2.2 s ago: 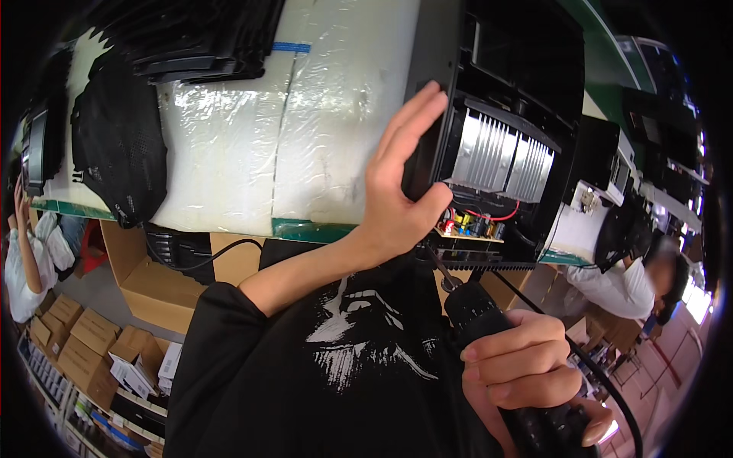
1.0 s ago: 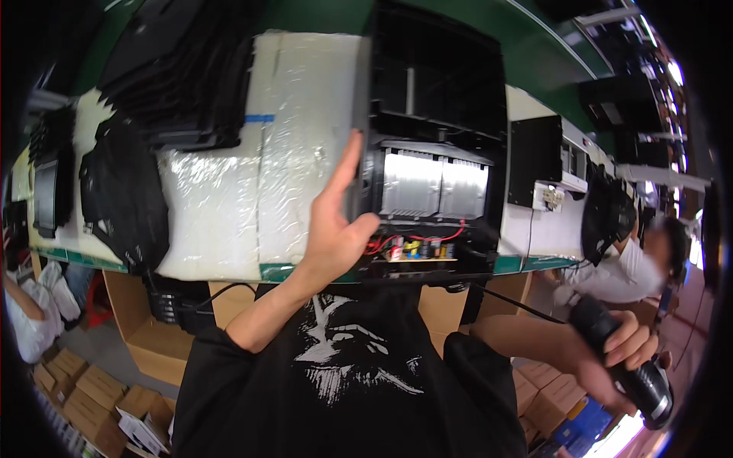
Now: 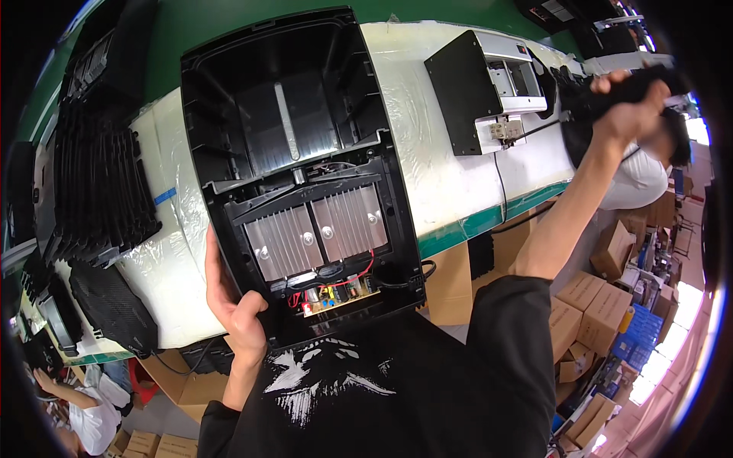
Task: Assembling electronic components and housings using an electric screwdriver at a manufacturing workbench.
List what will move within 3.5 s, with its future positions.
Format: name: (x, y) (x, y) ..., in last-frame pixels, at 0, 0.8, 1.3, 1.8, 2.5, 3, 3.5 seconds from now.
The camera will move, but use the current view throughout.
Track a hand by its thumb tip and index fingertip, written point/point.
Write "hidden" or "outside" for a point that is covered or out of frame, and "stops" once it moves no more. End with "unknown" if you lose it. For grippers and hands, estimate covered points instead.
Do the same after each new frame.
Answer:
black electric screwdriver: (619, 94) (610, 103) (589, 123) (518, 101) (481, 111) (490, 108) (667, 217)

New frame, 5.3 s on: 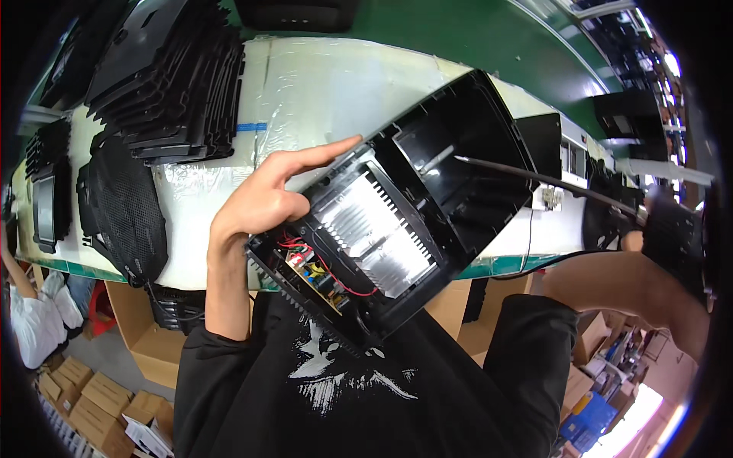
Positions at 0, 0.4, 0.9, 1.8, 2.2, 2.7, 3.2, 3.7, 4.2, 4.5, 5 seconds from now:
black open housing with heat sinks: (401, 212) (389, 200) (391, 197) (385, 203) (385, 203) (389, 206) (391, 212) (397, 203) (397, 203) (395, 202) (413, 220)
black electric screwdriver: hidden hidden (575, 102) (518, 75) (520, 79) (508, 64) (540, 84) (657, 264) (575, 228) (525, 199) (512, 306)
left hand: (287, 212)/(345, 146) (296, 213)/(353, 145) (295, 215)/(353, 145) (293, 215)/(349, 145) (295, 214)/(349, 144) (295, 213)/(351, 144) (307, 210)/(339, 152) (238, 193)/(251, 159) (291, 255)/(225, 191) (295, 276)/(237, 223) (342, 140)/(370, 98)

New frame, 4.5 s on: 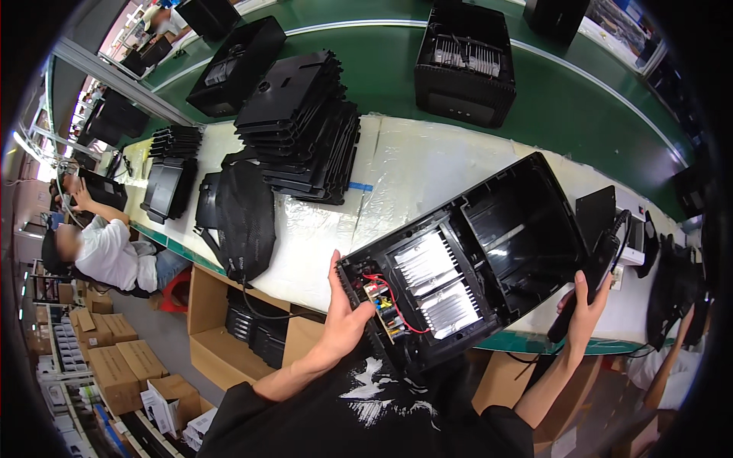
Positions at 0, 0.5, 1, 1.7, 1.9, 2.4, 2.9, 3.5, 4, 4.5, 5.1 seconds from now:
black open housing with heat sinks: (464, 261) (480, 284) (507, 226) (498, 230) (498, 230) (498, 230) (498, 230) (498, 230) (498, 230) (521, 239) (522, 235)
black electric screwdriver: (586, 281) (558, 390) (623, 345) (629, 295) (626, 298) (626, 298) (626, 298) (626, 298) (626, 298) (631, 296) (626, 307)
stack of black plastic panels: (289, 103) (289, 103) (289, 103) (289, 103) (289, 103) (284, 104) (285, 126) stops
left hand: (372, 304)/(339, 251) (433, 206)/(460, 175) (559, 149)/(560, 141) (230, 69)/(248, 82) (255, 67)/(283, 87) (271, 82)/(285, 94) (270, 111)/(282, 116) (252, 118)/(263, 114) (257, 250)/(256, 229) (439, 278)/(442, 218) (436, 280)/(435, 218)
right hand: (581, 272)/(594, 262) (547, 384)/(565, 368) (628, 337)/(637, 340) (640, 291)/(640, 297) (674, 251)/(673, 239) (307, 78)/(344, 90) (309, 117)/(331, 119) (350, 106)/(388, 93) (668, 237)/(672, 219) (625, 276)/(632, 285) (628, 297)/(627, 311)

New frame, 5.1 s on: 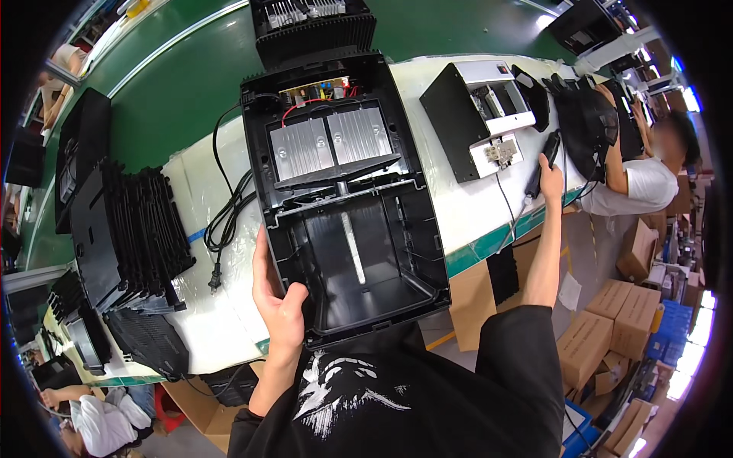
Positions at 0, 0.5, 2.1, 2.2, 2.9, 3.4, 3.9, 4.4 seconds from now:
black open housing with heat sinks: (344, 200) (365, 195) (370, 225) (369, 225) (374, 227) (378, 228) (383, 225) hidden
black electric screwdriver: (543, 166) (642, 212) (643, 363) (639, 356) (564, 326) (560, 322) (550, 316) (544, 318)
left hand: (302, 288)/(265, 227) (316, 292)/(270, 234) stops
right hand: (540, 156)/(546, 167) (662, 206)/(652, 186) (677, 374)/(672, 372) (673, 375)/(668, 371) (580, 408)/(621, 285) (576, 393)/(554, 315) (553, 316)/(543, 313) (572, 393)/(610, 279)

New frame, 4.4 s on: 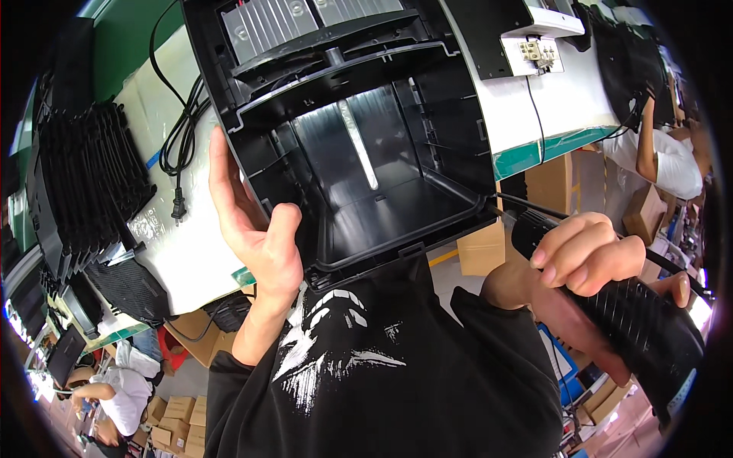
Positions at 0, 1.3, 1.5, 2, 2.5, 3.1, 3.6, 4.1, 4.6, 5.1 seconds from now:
black open housing with heat sinks: hidden (339, 89) (339, 74) (250, 115) (223, 166) (231, 155) (234, 158) (216, 151) (212, 141) (274, 94)
black electric screwdriver: (601, 292) (678, 108) hidden hidden (654, 407) (468, 446) (428, 411) (356, 410) (399, 417) (694, 242)

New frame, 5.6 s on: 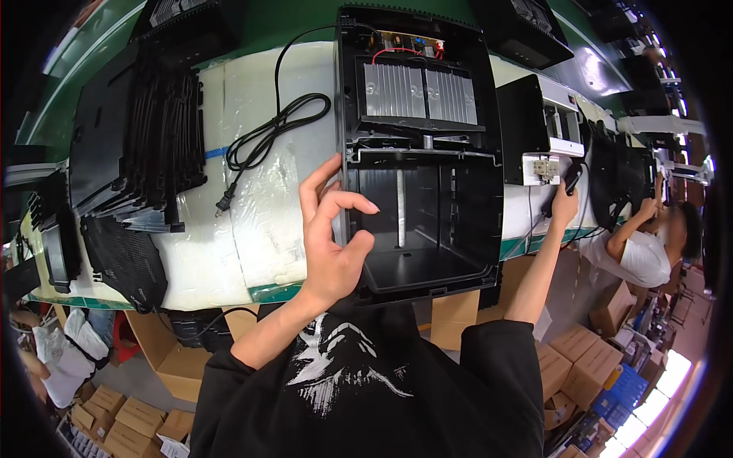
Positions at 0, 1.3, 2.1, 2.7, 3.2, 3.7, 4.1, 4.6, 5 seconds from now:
black open housing with heat sinks: (420, 155) outside outside stops
left hand: (358, 231)/(369, 211) (410, 2)/outside outside (352, 122)/(374, 106) (346, 124)/(366, 103) stops
right hand: (561, 178)/(570, 186) outside (392, 230)/(403, 208) (395, 145)/(392, 138) (390, 139)/(378, 136) stops

